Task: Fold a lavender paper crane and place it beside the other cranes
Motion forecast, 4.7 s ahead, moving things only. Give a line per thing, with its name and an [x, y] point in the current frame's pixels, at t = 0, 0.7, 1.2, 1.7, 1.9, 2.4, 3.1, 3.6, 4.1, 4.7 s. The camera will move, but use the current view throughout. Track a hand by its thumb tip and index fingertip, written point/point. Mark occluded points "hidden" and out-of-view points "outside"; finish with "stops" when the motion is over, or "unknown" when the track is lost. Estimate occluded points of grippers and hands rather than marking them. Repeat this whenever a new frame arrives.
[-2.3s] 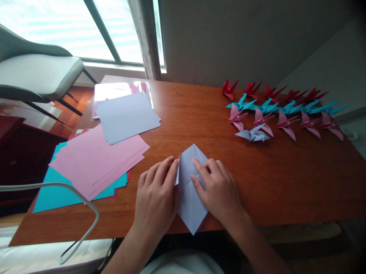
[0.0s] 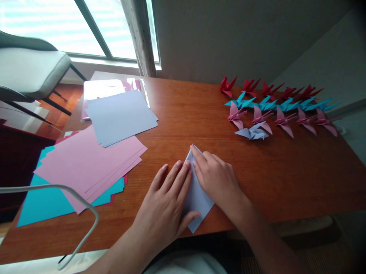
creased lavender origami paper: [196, 189] [196, 189] [200, 186] [201, 186] [201, 186] [202, 185] [202, 187] stops
left hand: [202, 214]/[194, 171] [202, 213]/[194, 171] [203, 213]/[195, 171] [204, 215]/[194, 171] [205, 212]/[194, 172] [206, 215]/[194, 179] stops
right hand: [195, 163]/[192, 147] [194, 162]/[193, 143] [190, 148]/[192, 133] [190, 145]/[193, 130] [189, 148]/[193, 131] [191, 142]/[194, 128] [182, 165]/[179, 133] [186, 156]/[181, 128] [190, 142]/[185, 121] [182, 163]/[176, 132]

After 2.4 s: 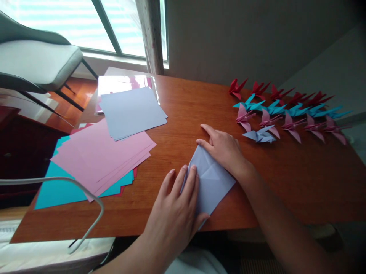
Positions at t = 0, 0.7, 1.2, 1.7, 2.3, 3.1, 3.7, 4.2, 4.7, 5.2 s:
creased lavender origami paper: [208, 183] [208, 185] [208, 183] [208, 183] [207, 185] [193, 191] [202, 193] [204, 190] [200, 190] [196, 191]
left hand: [211, 212]/[200, 177] [211, 213]/[199, 175] [211, 213]/[199, 176] [211, 214]/[200, 176] [209, 211]/[200, 176] [177, 170]/[180, 163] [179, 165]/[178, 141] [190, 178]/[193, 164] [190, 178]/[186, 155] [189, 177]/[184, 152]
right hand: [198, 141]/[202, 127] [189, 162]/[187, 131] [193, 154]/[189, 127] [197, 140]/[194, 120] [189, 160]/[184, 130] [213, 154]/[207, 140] [218, 166]/[215, 165] [218, 170]/[214, 166] [219, 180]/[211, 168] [216, 185]/[203, 170]

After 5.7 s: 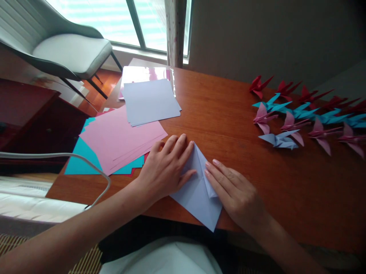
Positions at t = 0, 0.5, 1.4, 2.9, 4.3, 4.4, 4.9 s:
left hand: [195, 168]/[193, 143] [195, 168]/[193, 143] [198, 183]/[201, 167] [203, 200]/[203, 169] stops
right hand: [217, 187]/[205, 174] [214, 189]/[202, 178] [214, 189]/[202, 178] [198, 140]/[201, 145] [195, 141]/[204, 142] [199, 149]/[209, 148] [206, 158]/[211, 154]

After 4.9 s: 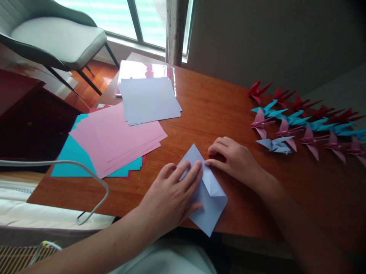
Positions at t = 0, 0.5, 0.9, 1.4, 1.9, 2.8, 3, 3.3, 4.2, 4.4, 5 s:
creased lavender origami paper: [204, 189] [204, 189] [204, 190] [204, 189] [208, 190] [206, 184] [204, 183] [202, 184] [208, 180] stops
left hand: [203, 203]/[203, 172] [203, 203]/[202, 172] [203, 203]/[203, 172] [202, 203]/[203, 172] [200, 201]/[206, 173] [194, 166]/[192, 148] [200, 167]/[202, 156] [191, 165]/[190, 151] [196, 177]/[205, 157] [194, 177]/[203, 156] [205, 183]/[204, 158]
right hand: [205, 161]/[211, 157] [192, 138]/[199, 138] [204, 160]/[211, 155] [197, 147]/[203, 147] [209, 144]/[207, 141] [223, 172]/[222, 160] [222, 174]/[221, 163] [222, 176]/[221, 164] [213, 164]/[210, 153] [212, 162]/[208, 148] [208, 157]/[200, 141]

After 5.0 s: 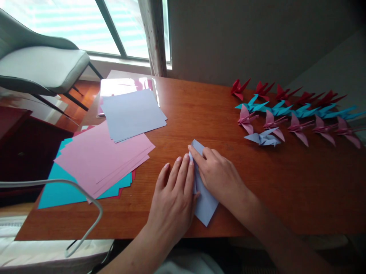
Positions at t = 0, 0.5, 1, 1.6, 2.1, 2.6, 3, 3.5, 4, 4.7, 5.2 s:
creased lavender origami paper: [200, 185] [200, 185] [201, 185] [201, 185] [202, 185] [201, 185] [202, 185] [203, 185] [203, 185] [205, 183] [207, 181]
left hand: [198, 189]/[194, 164] [211, 204]/[199, 166] [211, 206]/[199, 167] [209, 203]/[199, 168] stops
right hand: [199, 162]/[189, 147] [201, 164]/[193, 148] [201, 165]/[194, 149] [201, 164]/[193, 148] [200, 160]/[194, 143] [200, 160]/[195, 143] [201, 158]/[194, 144] [201, 157]/[194, 143] [200, 158]/[194, 144] [196, 155]/[194, 138] [189, 156]/[187, 141]

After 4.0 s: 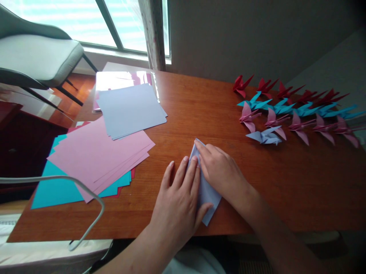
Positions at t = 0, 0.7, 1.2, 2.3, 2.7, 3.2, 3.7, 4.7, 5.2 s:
creased lavender origami paper: [204, 183] [207, 182] [208, 180] stops
right hand: [201, 156]/[195, 141] [197, 153]/[195, 135] [190, 154]/[188, 138] [195, 139]/[201, 130] [193, 148]/[197, 136] [196, 137]/[203, 134] [196, 137]/[203, 133] [195, 139]/[203, 133] [194, 148]/[200, 135]

